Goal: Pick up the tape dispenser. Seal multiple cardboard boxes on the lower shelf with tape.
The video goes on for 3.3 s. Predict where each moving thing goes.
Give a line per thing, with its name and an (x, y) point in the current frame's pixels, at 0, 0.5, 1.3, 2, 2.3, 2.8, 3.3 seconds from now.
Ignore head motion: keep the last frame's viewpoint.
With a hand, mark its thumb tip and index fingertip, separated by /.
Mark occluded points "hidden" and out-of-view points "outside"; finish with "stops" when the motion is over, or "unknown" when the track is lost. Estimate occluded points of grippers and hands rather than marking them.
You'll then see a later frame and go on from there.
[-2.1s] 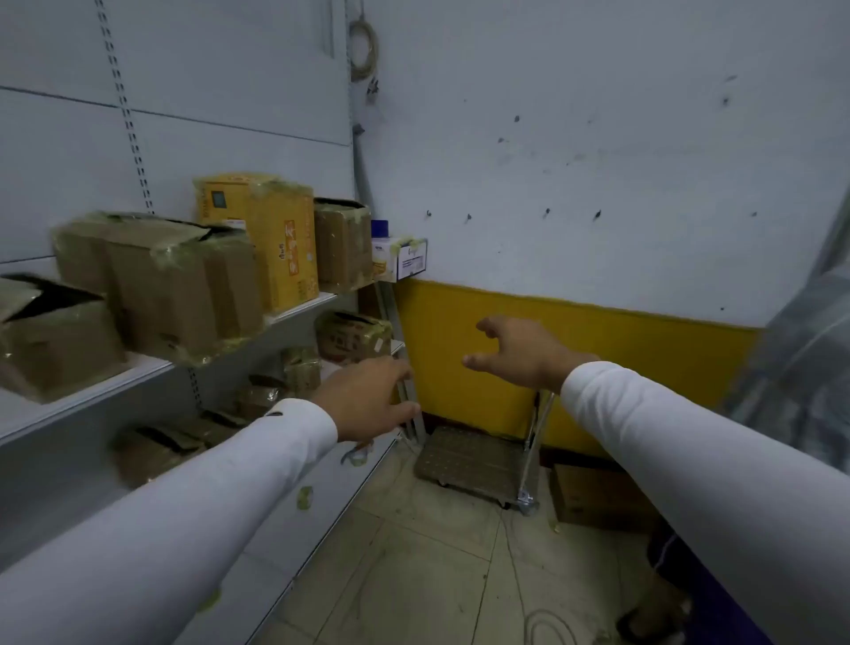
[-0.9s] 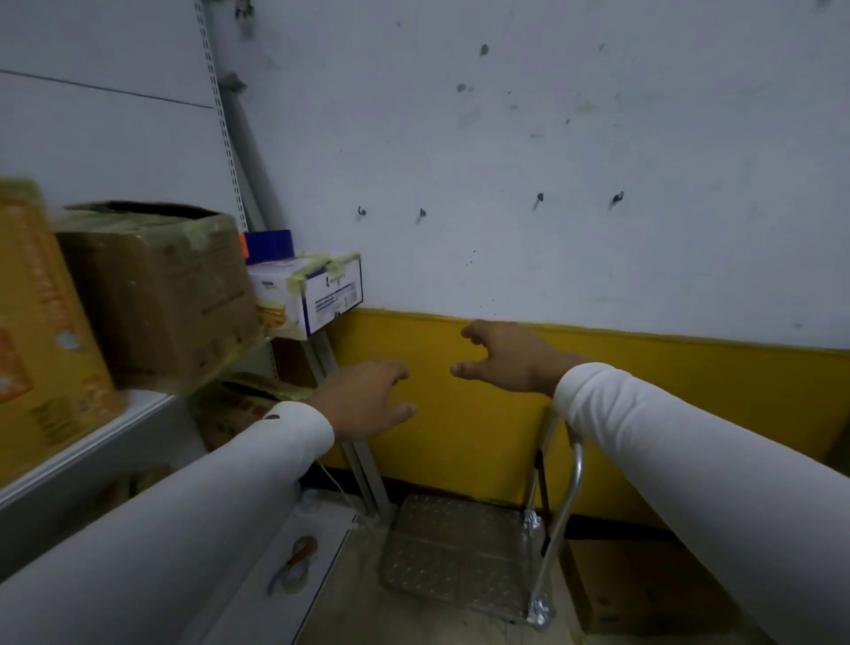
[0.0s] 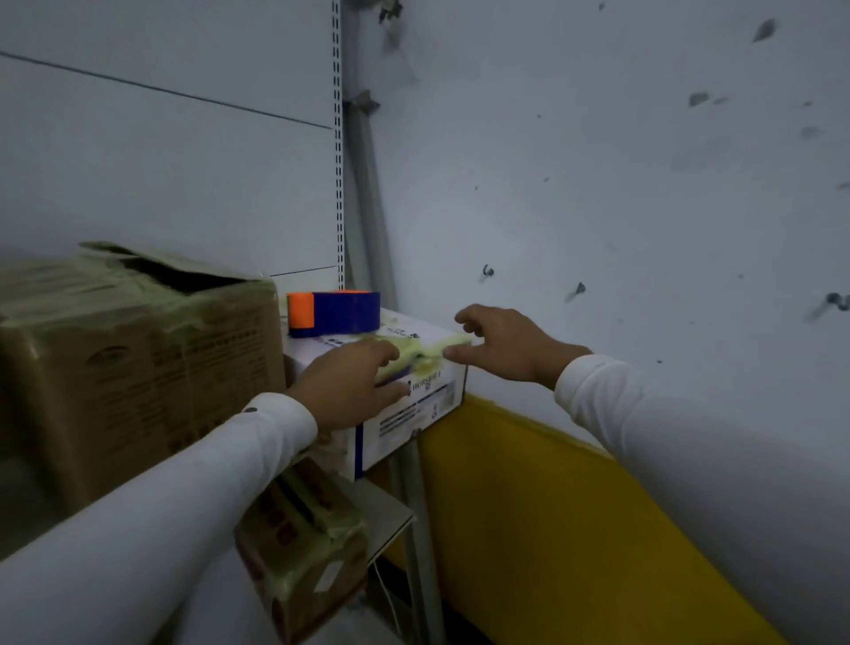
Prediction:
blue and orange tape dispenser: (333, 313) (343, 305) (365, 298) (447, 390) (454, 561) (469, 595) (409, 621)
left hand: (409, 377)/(400, 349) (371, 340)/(354, 319) (358, 349)/(337, 328) (356, 458)/(337, 441) (368, 553)/(362, 541) (415, 585)/(410, 564) (349, 627)/(361, 626)
right hand: (438, 352)/(449, 318) (355, 307)/(352, 281) (367, 317)/(377, 310) (454, 437)/(435, 414) (481, 607)/(445, 557) (505, 629)/(466, 594) (442, 644)/(412, 623)

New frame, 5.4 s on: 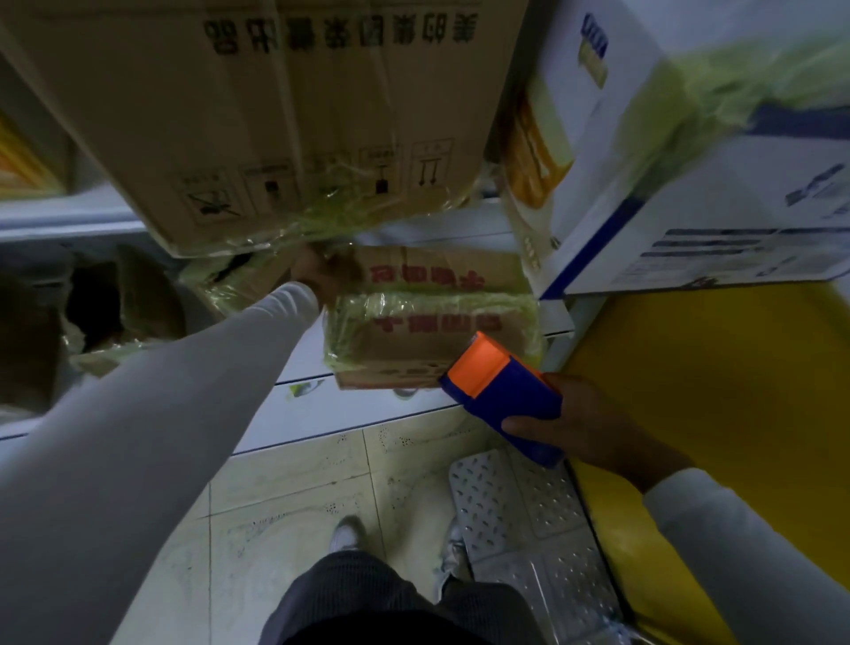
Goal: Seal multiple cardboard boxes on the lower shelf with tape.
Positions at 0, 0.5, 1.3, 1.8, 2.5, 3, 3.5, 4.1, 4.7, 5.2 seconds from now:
blue and orange tape dispenser: (502, 396) (487, 367) (467, 377) (464, 338) (460, 292) (455, 296) (448, 296) (447, 315) (489, 321) (550, 379)
long cardboard box with red lettering: (432, 317) (428, 330) (428, 330) (428, 330) (428, 330) (428, 330) (429, 326) (424, 345) stops
left hand: (341, 255)/(331, 250) (374, 327)/(374, 322) (388, 350)/(399, 354) (317, 293)/(324, 317) (309, 291)/(317, 302) (322, 309)/(323, 309) (354, 301)/(346, 305) (337, 288)/(332, 274) (363, 284)/(366, 263) (385, 302)/(372, 261)
right hand: (505, 426)/(506, 397) (493, 394)/(485, 363) (477, 405)/(464, 368) unknown

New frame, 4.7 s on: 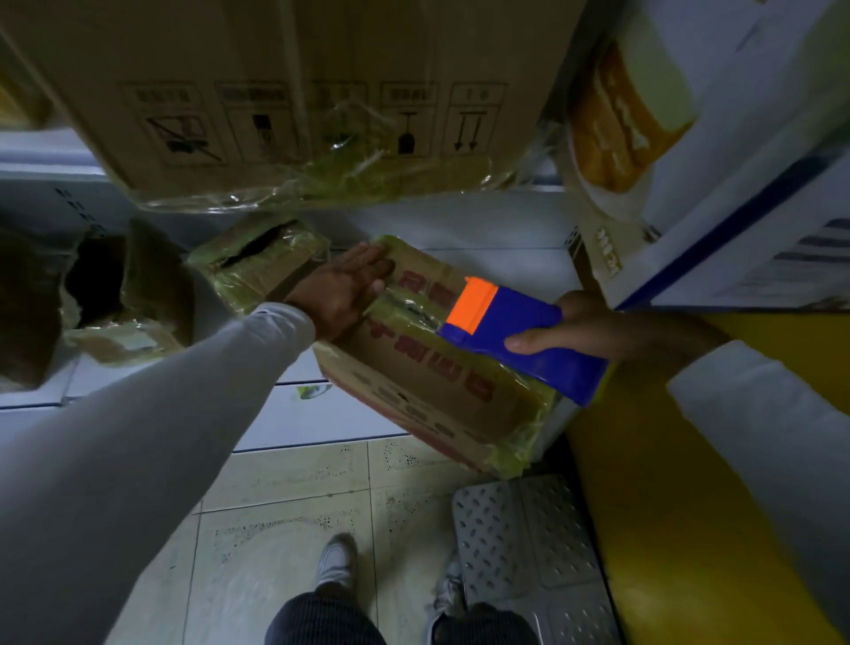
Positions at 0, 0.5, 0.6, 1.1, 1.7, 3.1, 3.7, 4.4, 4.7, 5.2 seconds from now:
blue and orange tape dispenser: (521, 336) (587, 414) (581, 418) (510, 370) (578, 418) (563, 463) (519, 454) (513, 425) (571, 368) (557, 365)
long cardboard box with red lettering: (438, 356) (444, 357) (447, 358) (408, 318) (419, 313) (446, 305) (439, 307) (434, 301) stops
left hand: (380, 283)/(387, 261) (402, 305)/(393, 260) (403, 309)/(395, 261) (434, 321)/(448, 286) (436, 320)/(449, 282) (474, 359)/(479, 329) (423, 405)/(425, 372) (390, 399)/(403, 411) (323, 376)/(340, 386) (357, 363)/(327, 348)
right hand: (504, 353)/(527, 367) (589, 434)/(578, 428) (575, 437)/(572, 433) (503, 381)/(503, 384) (571, 432)/(567, 433) (555, 478)/(571, 485) (521, 481)/(529, 466) (522, 452)/(514, 428) (579, 386)/(583, 377) (555, 380)/(569, 381)

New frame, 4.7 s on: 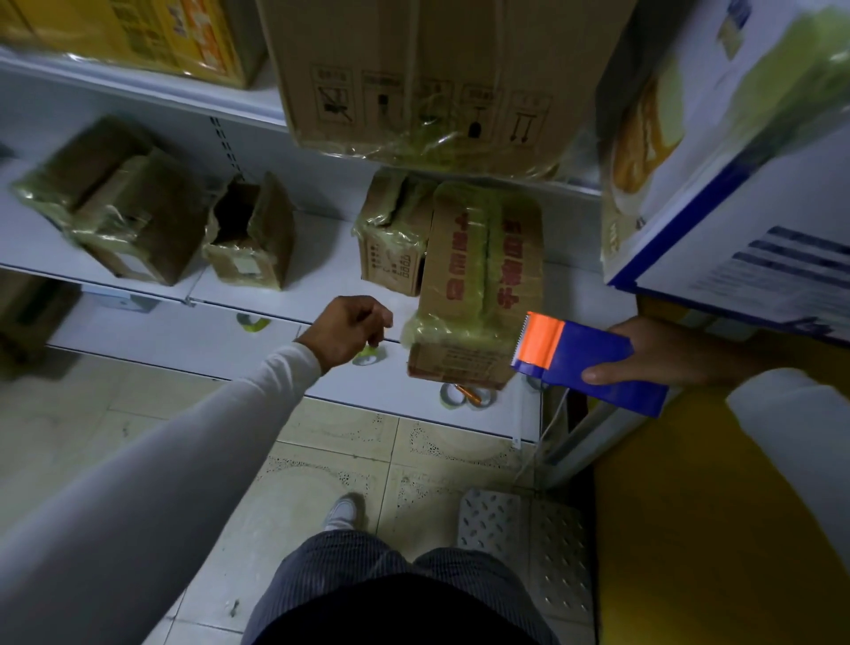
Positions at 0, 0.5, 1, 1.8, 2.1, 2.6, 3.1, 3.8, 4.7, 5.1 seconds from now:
blue and orange tape dispenser: (586, 362) (576, 360) (576, 360) (639, 375) (601, 374) (602, 408) (597, 401) (485, 370) (506, 324) (455, 291)
long cardboard box with red lettering: (478, 282) (478, 282) (483, 276) (491, 278) (490, 277) (483, 275) (484, 277) (453, 275) (430, 270) (435, 269)
small taped cardboard box: (394, 231) (394, 231) (394, 231) (394, 231) (394, 231) (394, 231) (394, 231) (387, 225) (312, 255) (335, 267)
left hand: (377, 318)/(387, 329) (406, 318)/(385, 302) (426, 331)/(430, 299) (491, 334)/(506, 297) (539, 346)/(536, 301) (543, 345)/(520, 302) (528, 348)/(518, 306) (385, 249)/(397, 213) (291, 270)/(314, 249) (334, 287)/(354, 266)
right hand: (587, 376)/(597, 375) (571, 373)/(583, 376) (572, 371)/(583, 374) (626, 389)/(649, 389) (583, 383)/(609, 384) (582, 409)/(613, 414) (584, 408)/(605, 418) (465, 381)/(490, 374) (490, 325)/(514, 355) (436, 299)/(458, 309)

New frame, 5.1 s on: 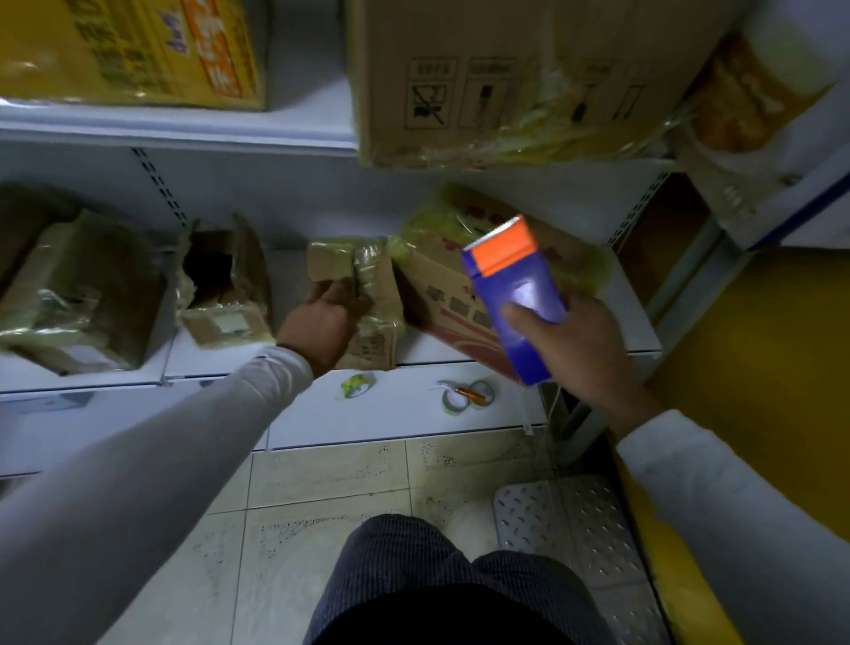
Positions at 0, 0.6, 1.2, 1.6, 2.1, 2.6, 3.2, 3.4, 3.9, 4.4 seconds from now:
blue and orange tape dispenser: (518, 295) (519, 296) (583, 340) (641, 356) (649, 355) (669, 382) (653, 410) (627, 407) (661, 353) (634, 349)
long cardboard box with red lettering: (491, 277) (565, 266) (580, 262) (570, 266) (541, 259) (532, 281) (542, 279) stops
small taped cardboard box: (356, 301) (331, 306) (331, 277) stops
left hand: (354, 322)/(367, 294) (319, 335)/(336, 305) (480, 290)/(486, 245) (511, 254)/(511, 241) (510, 326)/(524, 265) (563, 345)/(550, 301) (567, 372)/(575, 366) (541, 373)/(557, 379) (449, 333)/(459, 342) (467, 331)/(459, 334)
right hand: (503, 308)/(521, 313) (501, 292)/(518, 299) (575, 350)/(587, 335) (634, 369)/(645, 369) (639, 365)/(650, 368) (668, 397)/(667, 389) (668, 431)/(649, 406) (649, 431)/(624, 412) (668, 370)/(668, 365) (632, 360)/(661, 360)

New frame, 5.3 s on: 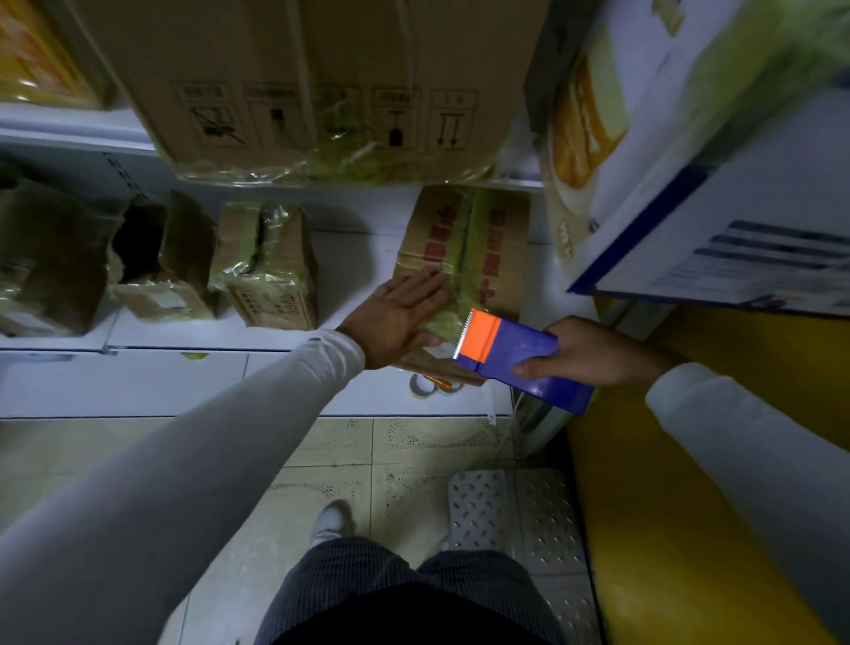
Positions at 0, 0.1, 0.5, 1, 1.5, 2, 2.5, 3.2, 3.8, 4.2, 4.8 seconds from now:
blue and orange tape dispenser: (519, 359) (519, 359) (594, 377) (565, 380) (562, 379) (574, 393) (578, 394) (559, 409) (337, 404) (369, 403) (347, 372)
long cardboard box with red lettering: (460, 277) (461, 275) (463, 280) (456, 277) (457, 276) (452, 273) (460, 279) (480, 282) (441, 280) stops
small taped cardboard box: (264, 265) (264, 265) (264, 265) (264, 265) (264, 265) (264, 265) (264, 265) (264, 265) (267, 261) (277, 262) (289, 298)
left hand: (434, 333)/(446, 288) (436, 329)/(447, 292) (428, 326)/(446, 296) (491, 343)/(506, 308) (490, 342)/(504, 311) (515, 346)/(502, 296) (503, 359)/(501, 299) (443, 330)/(432, 283) (280, 278)/(242, 236) (300, 284)/(264, 233) (255, 319)/(279, 259)
right hand: (510, 368)/(532, 371) (509, 371)/(529, 372) (587, 393)/(610, 391) (561, 396)/(582, 395) (545, 386)/(571, 387) (562, 398)/(588, 409) (569, 403)/(586, 409) (544, 424)/(558, 421) (320, 419)/(348, 421) (353, 414)/(383, 418) (333, 383)/(353, 376)

